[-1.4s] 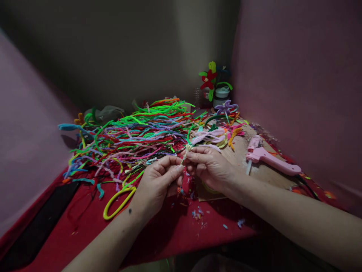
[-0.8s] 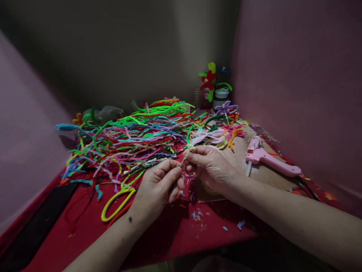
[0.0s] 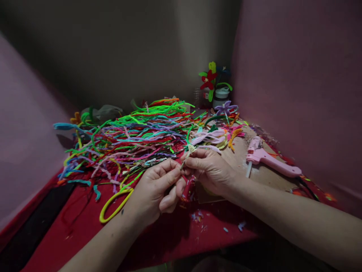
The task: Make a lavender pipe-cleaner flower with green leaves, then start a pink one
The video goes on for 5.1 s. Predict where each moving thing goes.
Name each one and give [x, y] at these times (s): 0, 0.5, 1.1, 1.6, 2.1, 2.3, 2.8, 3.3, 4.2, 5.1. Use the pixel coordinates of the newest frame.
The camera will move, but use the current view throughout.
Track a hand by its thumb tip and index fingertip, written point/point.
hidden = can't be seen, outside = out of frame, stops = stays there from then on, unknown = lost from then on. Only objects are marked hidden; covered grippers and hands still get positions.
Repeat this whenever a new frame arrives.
cream stamen bunch on wire stem: [189, 152] [189, 153] [188, 155] [187, 156] [183, 156] [171, 148] [170, 140] [170, 142] [176, 148] [171, 149]
pink pipe-cleaner petal: [199, 139] [199, 139] [199, 139] [199, 139] [199, 139] [199, 139] [199, 139] [200, 135] [196, 150] [198, 155]
left hand: [182, 166]/[182, 174] [183, 169]/[179, 168] [184, 169]/[180, 172] [184, 169]/[184, 173] [183, 168]/[184, 177] [174, 158]/[175, 161] [174, 151]/[174, 152] [174, 152]/[174, 154] [185, 161]/[183, 163] [186, 162]/[188, 168]
right hand: [184, 162]/[186, 161] [181, 165]/[184, 168] [181, 166]/[181, 168] [183, 161]/[186, 164] [191, 149]/[190, 149] [204, 129]/[201, 128] [209, 133]/[202, 132] [205, 133]/[203, 136] [185, 158]/[189, 153] [190, 157]/[189, 152]

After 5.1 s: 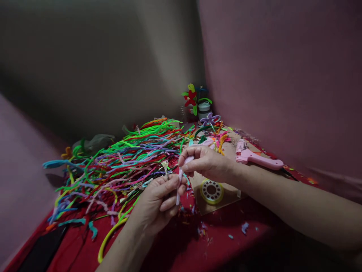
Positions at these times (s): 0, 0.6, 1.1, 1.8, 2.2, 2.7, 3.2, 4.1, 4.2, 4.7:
cream stamen bunch on wire stem: [165, 165] [165, 166] [159, 163] [123, 158] [135, 160] [138, 160] [138, 160] [137, 160] [137, 160] [125, 160]
pink pipe-cleaner petal: [183, 166] [186, 171] [185, 159] [128, 150] [130, 157] [130, 161] [133, 158] [133, 159] [132, 159] [135, 153]
pink hot glue gun: [249, 156] [249, 156] [248, 154] [195, 120] [192, 157] [193, 158] [194, 157] [195, 159] [195, 159] [201, 162]
left hand: [180, 176]/[183, 181] [184, 181]/[181, 182] [180, 175]/[176, 178] [152, 163]/[153, 166] [156, 163]/[159, 167] [159, 165]/[163, 169] [159, 165]/[162, 167] [158, 165]/[162, 166] [158, 165]/[162, 166] [153, 164]/[153, 163]
right hand: [183, 170]/[181, 166] [185, 171]/[183, 165] [258, 159]/[250, 143] [192, 137]/[194, 150] [194, 170]/[194, 178] [193, 173]/[196, 184] [194, 172]/[198, 183] [195, 175]/[197, 182] [195, 176]/[198, 183] [204, 174]/[207, 172]

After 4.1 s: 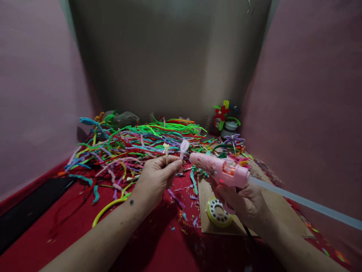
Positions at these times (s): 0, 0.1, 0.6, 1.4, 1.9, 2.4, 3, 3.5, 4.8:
cream stamen bunch on wire stem: [166, 148] [166, 148] [159, 144] [173, 152] [187, 159] [188, 155] [198, 161] [200, 165] [201, 169]
pink pipe-cleaner petal: [184, 147] [184, 146] [181, 141] [200, 153] [212, 160] [214, 160] [214, 161] [212, 164] [214, 166]
pink hot glue gun: [225, 171] [225, 171] [231, 177] [274, 194] stops
left hand: [184, 161]/[184, 163] [184, 161]/[184, 163] [181, 158]/[178, 157] [195, 172]/[192, 175] [201, 176]/[200, 178] [193, 169]/[196, 176] [200, 179]/[197, 179] [202, 183]/[197, 181] [203, 183]/[197, 188]
right hand: [217, 187]/[214, 195] [217, 188]/[215, 196] [226, 190]/[227, 189] [234, 190]/[224, 184] [202, 176]/[202, 178] [205, 171]/[205, 176] [203, 173]/[203, 176] [200, 177]/[199, 176] [200, 182]/[199, 179]

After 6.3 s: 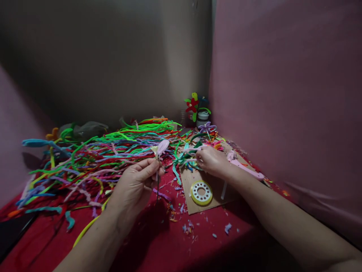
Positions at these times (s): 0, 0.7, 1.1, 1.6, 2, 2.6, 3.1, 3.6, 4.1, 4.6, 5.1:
cream stamen bunch on wire stem: [156, 151] [169, 160] [163, 158] [165, 157] [156, 152] [146, 149] stops
pink pipe-cleaner petal: [163, 147] [177, 155] [169, 152] [169, 149] [160, 145] [147, 144] stops
pink pipe-cleaner petal: [199, 153] [182, 165] [178, 158] [184, 156] [172, 151] [155, 148] stops
pink hot glue gun: [238, 163] [238, 163] [238, 163] [234, 165] [228, 155] [196, 149] [193, 152] stops
left hand: [163, 162]/[160, 167] [178, 170]/[178, 173] [173, 168]/[169, 173] [170, 168]/[169, 171] [163, 161]/[161, 165] [154, 157]/[152, 161] stops
right hand: [199, 160]/[198, 164] [191, 164]/[181, 165] [199, 162]/[186, 152] [243, 172]/[239, 161] [232, 169]/[224, 157] [195, 159]/[189, 172] [192, 163]/[187, 172] [192, 163]/[193, 175] [192, 163]/[194, 177] [192, 163]/[192, 174] [192, 165]/[200, 179]

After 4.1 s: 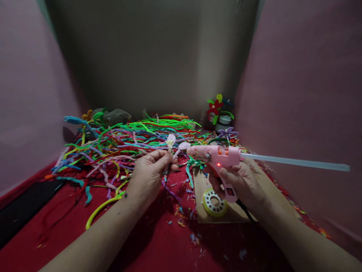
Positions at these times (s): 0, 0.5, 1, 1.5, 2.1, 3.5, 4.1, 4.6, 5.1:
cream stamen bunch on wire stem: [170, 144] [170, 145] [169, 145] [167, 142] [168, 141] [182, 154] [185, 155] [186, 158] [185, 161]
pink pipe-cleaner petal: [171, 139] [171, 139] [171, 139] [168, 137] [171, 137] [185, 143] [185, 144] [185, 145] [181, 147]
pink pipe-cleaner petal: [184, 147] [184, 146] [183, 146] [181, 144] [184, 143] [199, 151] stops
pink hot glue gun: [221, 157] [220, 157] [220, 158] [219, 160] [258, 176] [258, 180] stops
left hand: [176, 155]/[173, 158] [175, 154]/[173, 158] [176, 154]/[173, 158] [174, 153]/[171, 156] [176, 152]/[172, 155] [187, 166]/[187, 166] [187, 167]/[185, 169] [189, 170]/[183, 173] [191, 173]/[190, 169]
right hand: [216, 169]/[214, 184] [216, 169]/[212, 180] [215, 171]/[220, 188] [217, 169]/[200, 165] [259, 183]/[258, 181] [189, 166]/[184, 169] [189, 165]/[188, 172] [188, 168]/[190, 167] [188, 174]/[192, 175]

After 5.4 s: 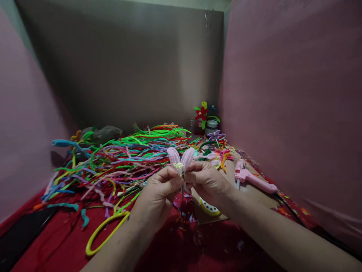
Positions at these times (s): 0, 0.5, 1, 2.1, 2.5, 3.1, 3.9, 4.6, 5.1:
cream stamen bunch on wire stem: [179, 167] [180, 162] [182, 161] [182, 163] [185, 163] [187, 163] [189, 162] [174, 155] [167, 155]
pink pipe-cleaner petal: [173, 156] [172, 154] [174, 154] [174, 155] [177, 156] [181, 155] [182, 155] [168, 148] [164, 149]
pink pipe-cleaner petal: [188, 157] [186, 155] [187, 155] [189, 156] [191, 157] [194, 158] [193, 155] [180, 149] [175, 149]
left hand: [185, 177]/[182, 175] [186, 173]/[185, 173] [185, 173]/[180, 179] [184, 172]/[182, 170] [186, 175]/[183, 173] [186, 177]/[182, 172] [188, 180]/[184, 174] [177, 168]/[171, 165] [172, 167]/[164, 164]
right hand: [182, 178]/[186, 178] [182, 175]/[181, 174] [182, 171]/[180, 171] [182, 172]/[181, 170] [184, 174]/[184, 174] [187, 172]/[185, 176] [189, 168]/[190, 175] [189, 173]/[188, 164] [211, 160]/[206, 158]

